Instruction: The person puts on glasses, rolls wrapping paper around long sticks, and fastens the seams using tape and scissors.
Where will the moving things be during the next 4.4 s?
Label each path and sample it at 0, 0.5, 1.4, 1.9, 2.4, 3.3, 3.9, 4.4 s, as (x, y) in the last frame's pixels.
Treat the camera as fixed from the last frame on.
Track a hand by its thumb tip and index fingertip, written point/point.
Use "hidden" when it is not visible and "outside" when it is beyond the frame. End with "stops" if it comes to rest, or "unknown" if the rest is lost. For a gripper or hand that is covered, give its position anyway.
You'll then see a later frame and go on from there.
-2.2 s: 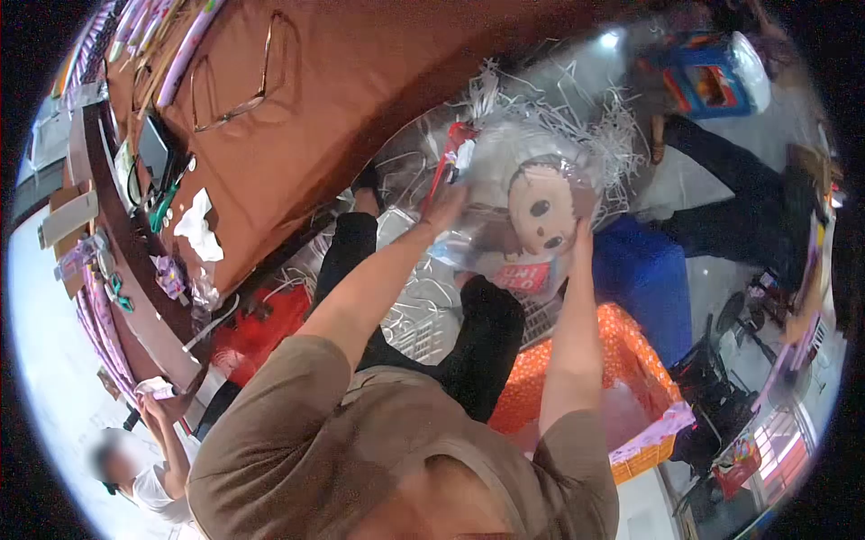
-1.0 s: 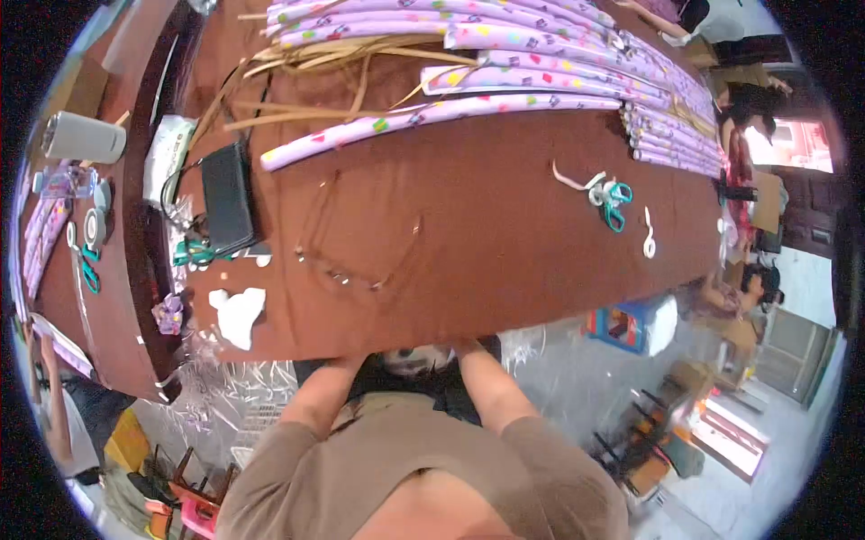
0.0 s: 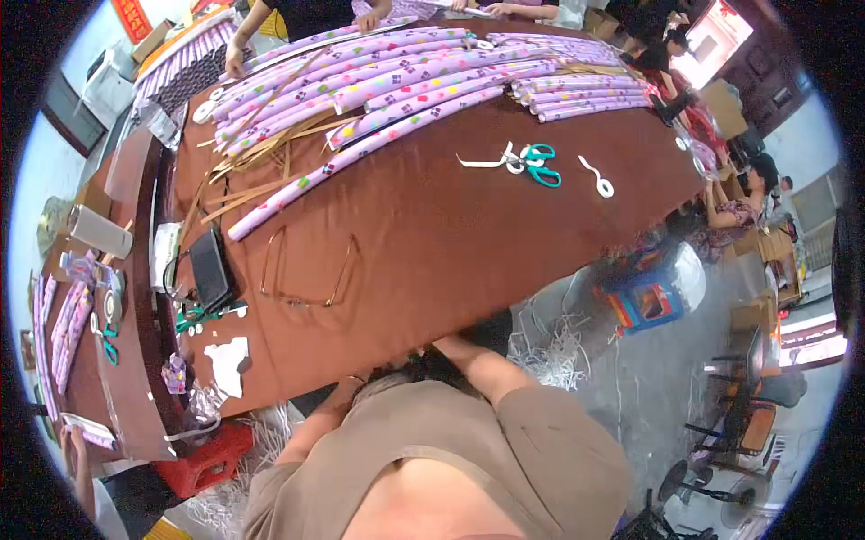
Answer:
brown-framed eyeglasses: (300, 300) (300, 300) (300, 300) (300, 300) (300, 300) (292, 293) (262, 313) (270, 311)
left hand: (373, 360)/(366, 345) (352, 340)/(365, 335) (355, 404)/(361, 391) (334, 419)/(338, 418) (305, 358)/(295, 339) (300, 312)/(300, 311) (208, 343)/(210, 331) (229, 350)/(216, 324)
right hand: (416, 335)/(405, 332) (409, 358)/(397, 337) (443, 351)/(437, 337) (498, 344)/(491, 339) (399, 114)/(393, 110) (338, 190)/(331, 187) (299, 270)/(284, 267) (303, 269)/(302, 264)

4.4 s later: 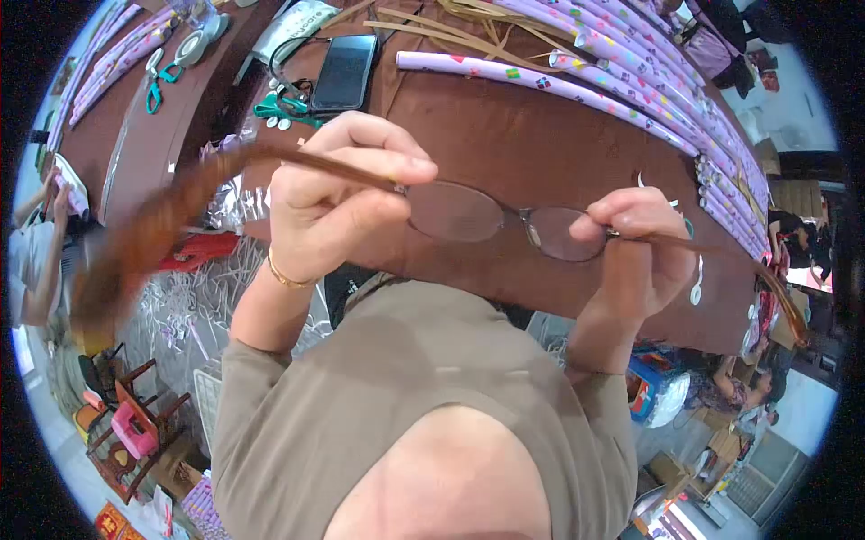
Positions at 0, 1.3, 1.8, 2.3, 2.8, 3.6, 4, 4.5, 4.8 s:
purple patterned wrapping paper sheet: (642, 97) (642, 97) (644, 106) (642, 107) (671, 110) (702, 154) (551, 243) (537, 242) (530, 239)
left hand: (406, 215)/(423, 171) (251, 165)/(329, 75) (505, 59)/(507, 46) (465, 10)/outside (455, 84)/(461, 55) (522, 197)/(563, 155) (473, 221)/(491, 210) (469, 229)/(486, 212) (465, 238)/(476, 215)
right hand: (630, 235)/(618, 220) (746, 137)/(760, 122) (620, 89)/(611, 73) (608, 80)/(604, 67) (642, 87)/(644, 65) unknown

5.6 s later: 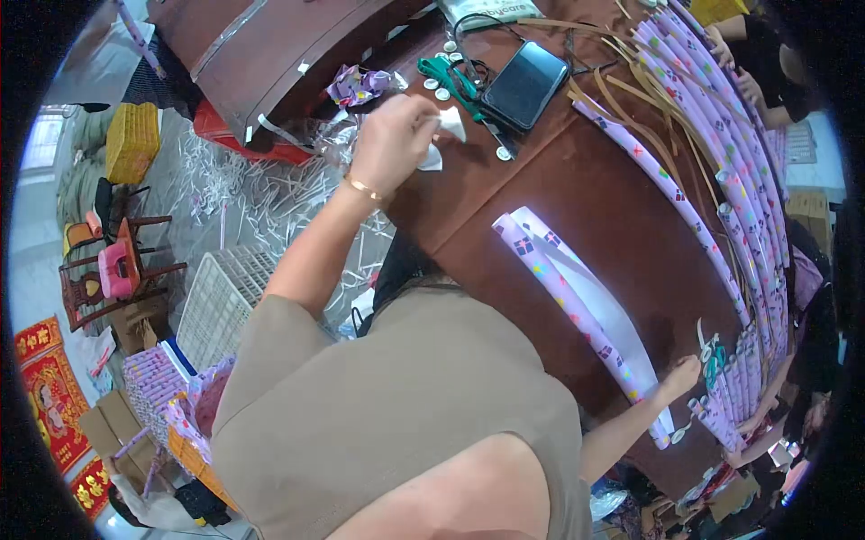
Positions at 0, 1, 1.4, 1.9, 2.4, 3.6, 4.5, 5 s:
purple patterned wrapping paper sheet: (591, 310) (591, 310) (591, 310) (588, 338) (587, 318) (608, 352) (594, 348) (594, 346)
crumpled white tissue: (439, 135) (450, 111) (455, 103) (441, 121) stops
small white tape roll: (700, 363) (700, 363) (706, 352) (703, 332) (664, 308) (633, 332) (622, 284) (583, 280)
left hand: (438, 127)/(436, 119) (658, 446)/(675, 412) (450, 105)/(456, 80) (556, 300)/(584, 293) (549, 293)/(567, 267) (594, 299)/(602, 295) (544, 296)/(569, 269) (556, 258)/(556, 254)
right hand: (692, 354)/(684, 356) (691, 358)/(695, 355) (700, 353)/(705, 355) (700, 328)/(700, 331) (670, 311)/(659, 301) (616, 330)/(621, 331) (614, 284)/(610, 284) (574, 283)/(575, 282)

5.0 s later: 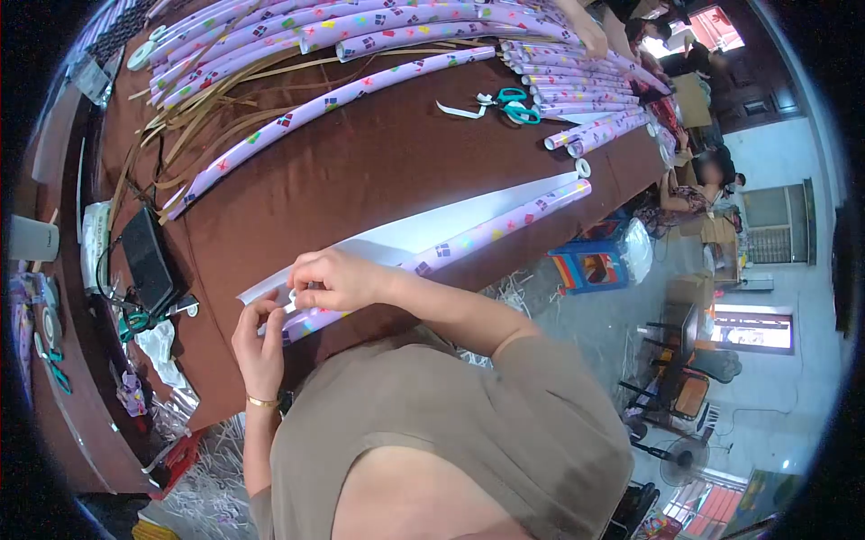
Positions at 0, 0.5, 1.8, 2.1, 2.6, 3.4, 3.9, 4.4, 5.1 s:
purple patterned wrapping paper sheet: (432, 243) (404, 255) (392, 269) (396, 267) (403, 257) (404, 267) (407, 264) (401, 274) (394, 277)
small white tape roll: (295, 297) hidden (272, 269) (269, 270) (266, 267) (309, 249) (310, 248) (367, 227) (378, 224)
left hand: (274, 310)/(275, 304) (280, 314)/(260, 290) (282, 317)/(258, 297) (284, 318)/(258, 296) (283, 316)/(259, 300) (286, 317)/(263, 293) (298, 309)/(272, 280) (318, 302)/(289, 269) (317, 304)/(291, 270)
right hand: (300, 303)/(306, 295) (312, 278)/(319, 272) (264, 270)/(269, 265) (261, 269)/(267, 266) (262, 269)/(273, 264) (302, 251)/(319, 249) (301, 253)/(318, 248) (356, 233)/(372, 227) (365, 229)/(384, 224)

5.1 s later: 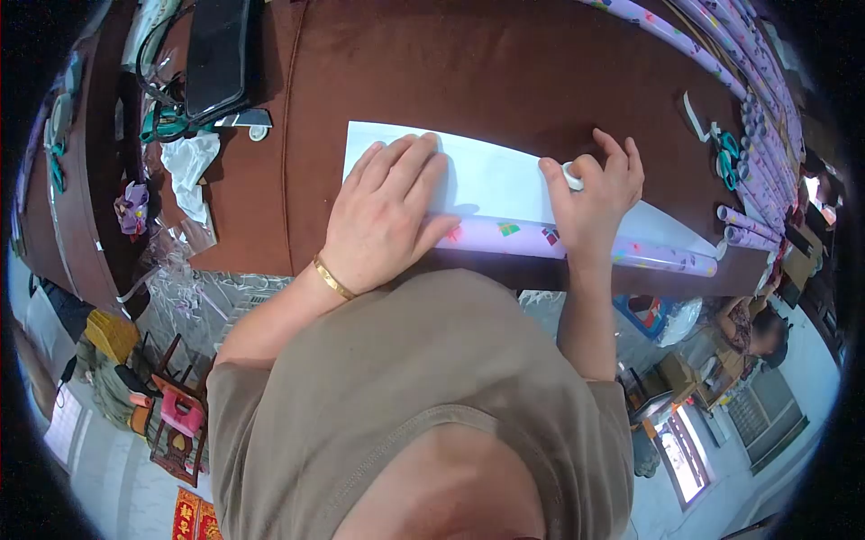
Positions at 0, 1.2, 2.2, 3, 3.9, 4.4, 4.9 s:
purple patterned wrapping paper sheet: (520, 213) (521, 223) (564, 229) (544, 238) (544, 234) (544, 231) (558, 236)
small white tape roll: (572, 175) (604, 196) (660, 224) (606, 209) (654, 219) (649, 217) (682, 235)
left hand: (446, 220)/(439, 159) (481, 245)/(483, 182) (557, 260)/(571, 200) (528, 267)/(530, 210) unknown
right hand: (549, 164)/(572, 176) (585, 187)/(605, 200) (644, 210)/(658, 221) (593, 199)/(614, 211) (643, 209)/(656, 220) (637, 206)/(652, 218) (671, 225)/(683, 230)

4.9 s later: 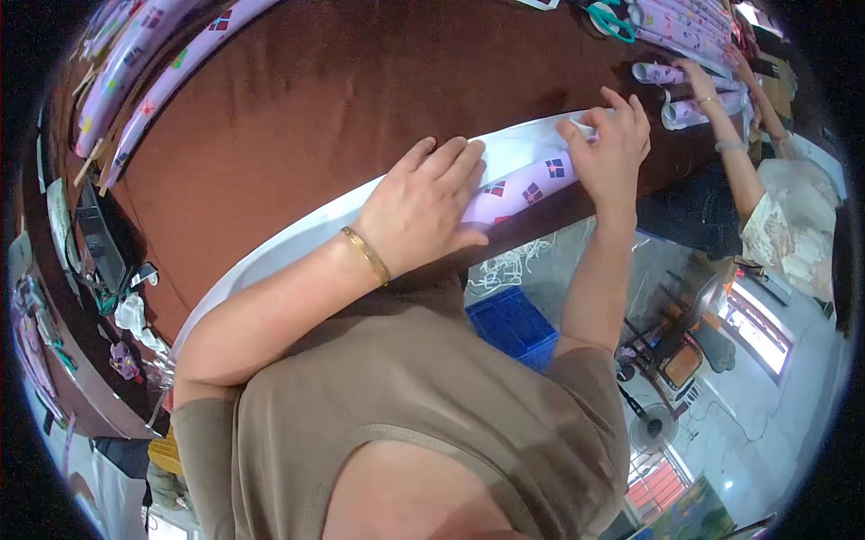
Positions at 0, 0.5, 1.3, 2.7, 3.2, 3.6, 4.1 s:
purple patterned wrapping paper sheet: (412, 223) (404, 223) (416, 231) (433, 225) (440, 228) (448, 217) (462, 206)
small white tape roll: (587, 130) (576, 123) (582, 141) (599, 120) (612, 17) (602, 13) (615, 27)
teal-handled scissors: (605, 18) (605, 18) (605, 18) (605, 18) (605, 18) (597, 4) (660, 50)
left hand: (479, 238)/(479, 162) (488, 235)/(486, 162) (472, 244)/(482, 170) (519, 186)/(540, 142) (520, 187)/(539, 144) (550, 156)/(553, 136) (599, 119)/(595, 99)
right hand: (563, 127)/(584, 123) (552, 120)/(578, 121) (563, 135)/(584, 137) (583, 120)/(602, 115) (632, 27)/(640, 7) (620, 21)/outside (658, 70)/(675, 52)

